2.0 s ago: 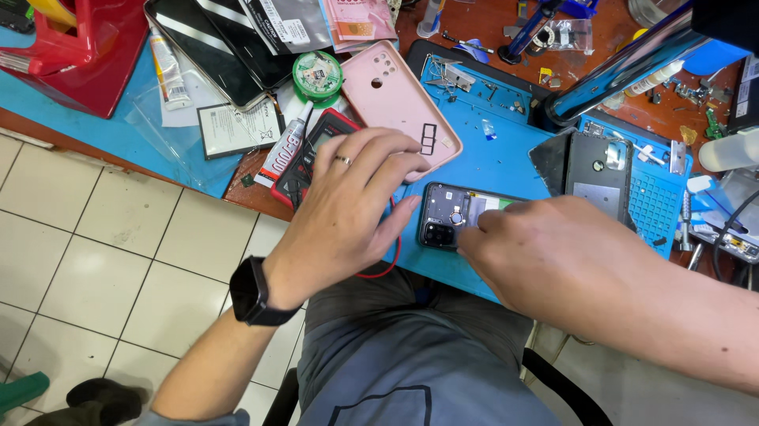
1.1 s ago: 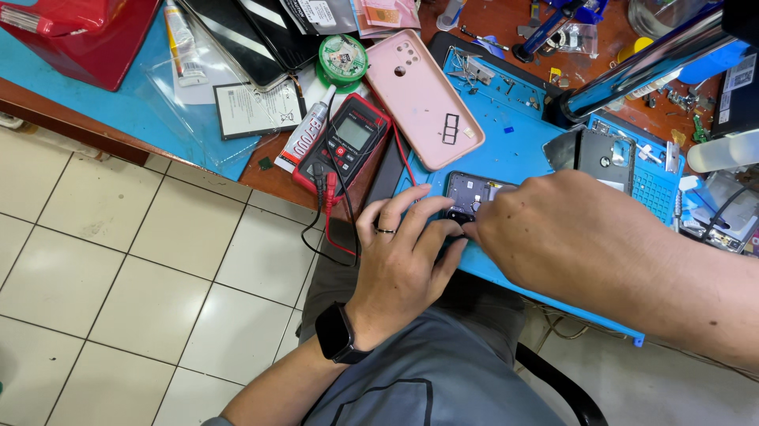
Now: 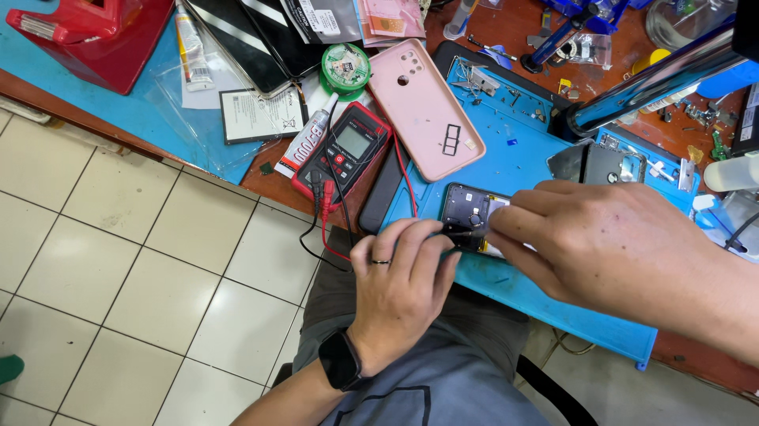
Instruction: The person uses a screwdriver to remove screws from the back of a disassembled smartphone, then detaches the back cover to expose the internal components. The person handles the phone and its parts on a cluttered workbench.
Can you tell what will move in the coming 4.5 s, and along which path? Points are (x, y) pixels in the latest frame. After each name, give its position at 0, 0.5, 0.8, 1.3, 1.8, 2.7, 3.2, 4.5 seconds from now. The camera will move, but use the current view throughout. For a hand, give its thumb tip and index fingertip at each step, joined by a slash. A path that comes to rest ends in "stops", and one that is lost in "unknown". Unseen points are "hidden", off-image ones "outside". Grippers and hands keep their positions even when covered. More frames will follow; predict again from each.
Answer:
silver screwdriver with red cap: (468, 234) hidden hidden hidden hidden (482, 222) (452, 267) (449, 284)
left hand: (454, 247)/(444, 244) (448, 250)/(432, 227) (452, 248)/(439, 217) (451, 250)/(444, 216) (447, 248)/(437, 233) (450, 233)/(446, 239) (429, 204)/(423, 206) (530, 130)/(530, 136)
right hand: (496, 241)/(520, 234) (487, 251)/(515, 252) (502, 250)/(500, 256) (473, 244)/(481, 248) (477, 233)/(480, 251) (512, 245)/(525, 241) (481, 255)/(471, 252) (474, 263)/(471, 245)

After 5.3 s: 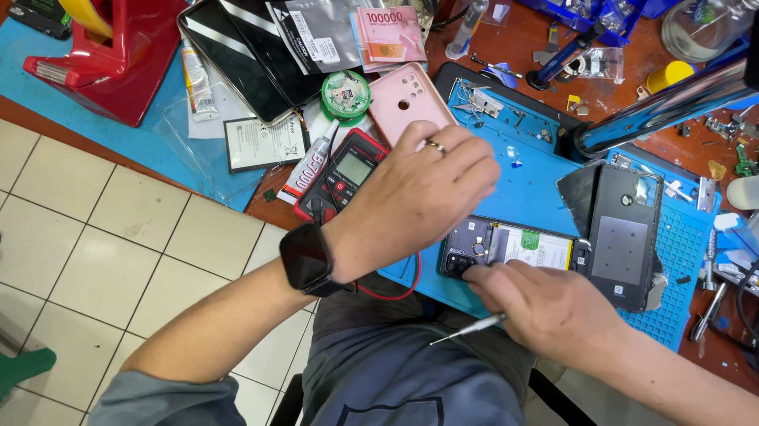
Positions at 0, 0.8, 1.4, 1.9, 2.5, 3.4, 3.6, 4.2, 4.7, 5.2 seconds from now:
silver screwdriver with red cap: (474, 328) (481, 251) hidden hidden hidden (534, 264) (529, 294) (530, 290) (555, 274) (586, 281)
small black camera lens cover: (459, 263) (459, 263) (459, 263) (459, 263) (459, 263) (459, 263) (459, 263) (459, 263) (474, 258) (498, 240)
left hand: (490, 180)/(481, 182) (455, 285)/(441, 249) (449, 278)/(442, 248) (463, 281)/(448, 253) (467, 279)/(449, 252) (467, 278)/(457, 254) (466, 274)/(458, 254) (468, 271)/(472, 243) (474, 270)/(471, 248) (491, 237)/(485, 237)
right hand: (484, 289)/(479, 277) (508, 270)/(498, 248) (487, 264)/(487, 290) (474, 251)/(494, 251) (493, 248)/(493, 252) (522, 284)/(521, 257) (506, 301)/(497, 267) (508, 307)/(490, 267) (534, 292)/(511, 247) (571, 295)/(536, 254)

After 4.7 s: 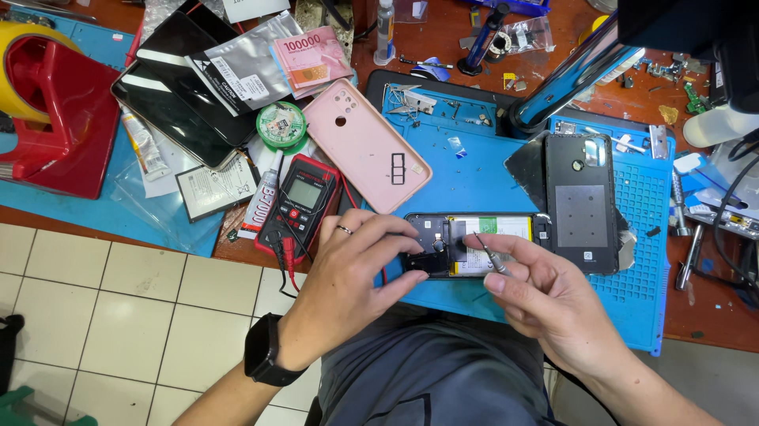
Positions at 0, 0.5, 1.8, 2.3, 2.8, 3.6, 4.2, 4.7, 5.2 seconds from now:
opened smartphone with exposed battery: (477, 245) (477, 245) (477, 245) (477, 245) (478, 237) (487, 208) (510, 219) (511, 221) (505, 212)
silver screwdriver with red cap: (497, 260) (544, 257) (462, 247) (576, 190) (618, 199) stops
small black camera lens cover: (427, 258) (440, 238) (462, 165) stops
left hand: (425, 271)/(417, 251) (430, 237)/(424, 238) (428, 176)/(418, 167) (428, 289)/(429, 219) (435, 271)/(440, 223) (450, 200)/(449, 186) (454, 202)/(462, 196) (467, 210)/(468, 156) (473, 210)/(466, 145)
right hand: (487, 280)/(464, 239) (526, 275)/(492, 240) (467, 249)/(457, 229) (567, 187)/(577, 189) (505, 263)/(524, 215) (477, 268)/(509, 171) (517, 260)/(510, 191) (498, 267)/(509, 186) (482, 262)/(508, 176)

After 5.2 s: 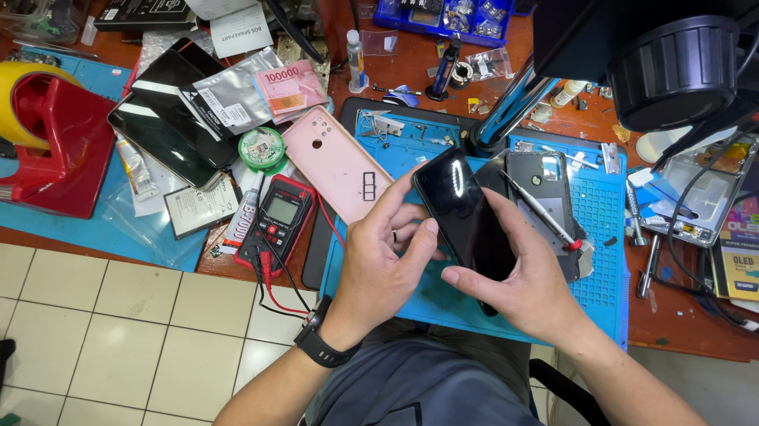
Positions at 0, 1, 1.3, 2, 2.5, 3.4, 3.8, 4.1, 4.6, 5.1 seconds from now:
opened smartphone with exposed battery: (470, 225) (476, 227) (472, 230) (472, 241) (482, 249) (487, 248) (485, 248) (481, 235) (464, 218) (459, 229)
left hand: (432, 222)/(425, 164) (426, 214)/(443, 177) (419, 214)/(444, 188) (408, 228)/(427, 237) (413, 244)/(426, 247) (419, 246)/(443, 245) (416, 234)/(443, 218) (412, 216)/(445, 200) (384, 198)/(408, 165) (395, 195)/(423, 169)
right hand: (446, 271)/(470, 192) (458, 281)/(482, 196) (461, 287)/(485, 199) (472, 302)/(480, 208) (486, 310)/(484, 211) (507, 301)/(475, 212) (503, 297)/(461, 209) (497, 286)/(459, 198) (467, 256)/(445, 187) (463, 262)/(449, 197)

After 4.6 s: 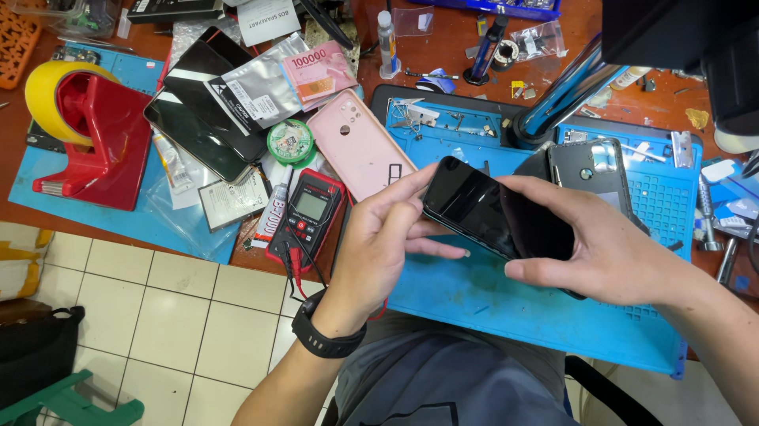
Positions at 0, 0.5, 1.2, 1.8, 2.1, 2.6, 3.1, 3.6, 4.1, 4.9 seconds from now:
opened smartphone with exposed battery: (504, 220) (499, 232) (493, 219) (503, 213) (541, 235) (535, 231) (502, 224) (489, 218) (471, 204) (461, 178)
left hand: (417, 200)/(443, 162) (429, 196)/(459, 166) (425, 178)/(451, 144) (485, 184)/(469, 210) (540, 226)/(512, 211) (555, 224)/(518, 203) (533, 220)/(491, 196) (519, 210)/(478, 191) (502, 168)/(456, 189) (455, 119)/(461, 149)
right hand: (506, 265)/(484, 186) (502, 270)/(488, 195) (488, 264)/(482, 193) (551, 260)/(550, 221) (623, 260)/(596, 234) (603, 258)/(590, 273) (575, 249)/(545, 254) (561, 242)/(536, 246) (539, 201)/(524, 180) (496, 196)/(490, 173)

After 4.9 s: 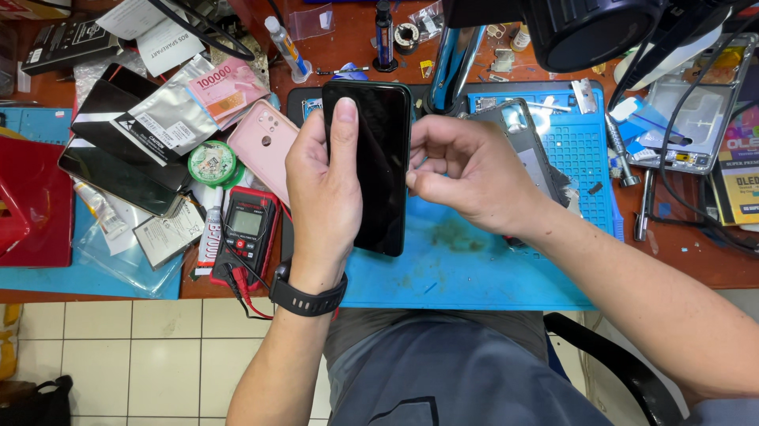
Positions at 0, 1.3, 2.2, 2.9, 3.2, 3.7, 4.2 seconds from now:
opened smartphone with exposed battery: (368, 166) (311, 188) (291, 210) (218, 257) (249, 255) (386, 265) (423, 275)
black phone inner frame: hidden (379, 148) (386, 128) (364, 162) (364, 173) (357, 167) (357, 167)
left hand: (341, 109)/(359, 137) (235, 140)/(334, 160) (223, 159)/(300, 125) (119, 239)/(206, 146) (159, 229)/(246, 141) (342, 208)/(431, 167) (394, 208)/(475, 185)
right hand: (407, 176)/(397, 155) (361, 180)/(370, 186) (416, 132)/(408, 170) (370, 198)/(388, 191) (369, 211)/(383, 193) (444, 244)/(433, 233) (454, 237)/(445, 237)

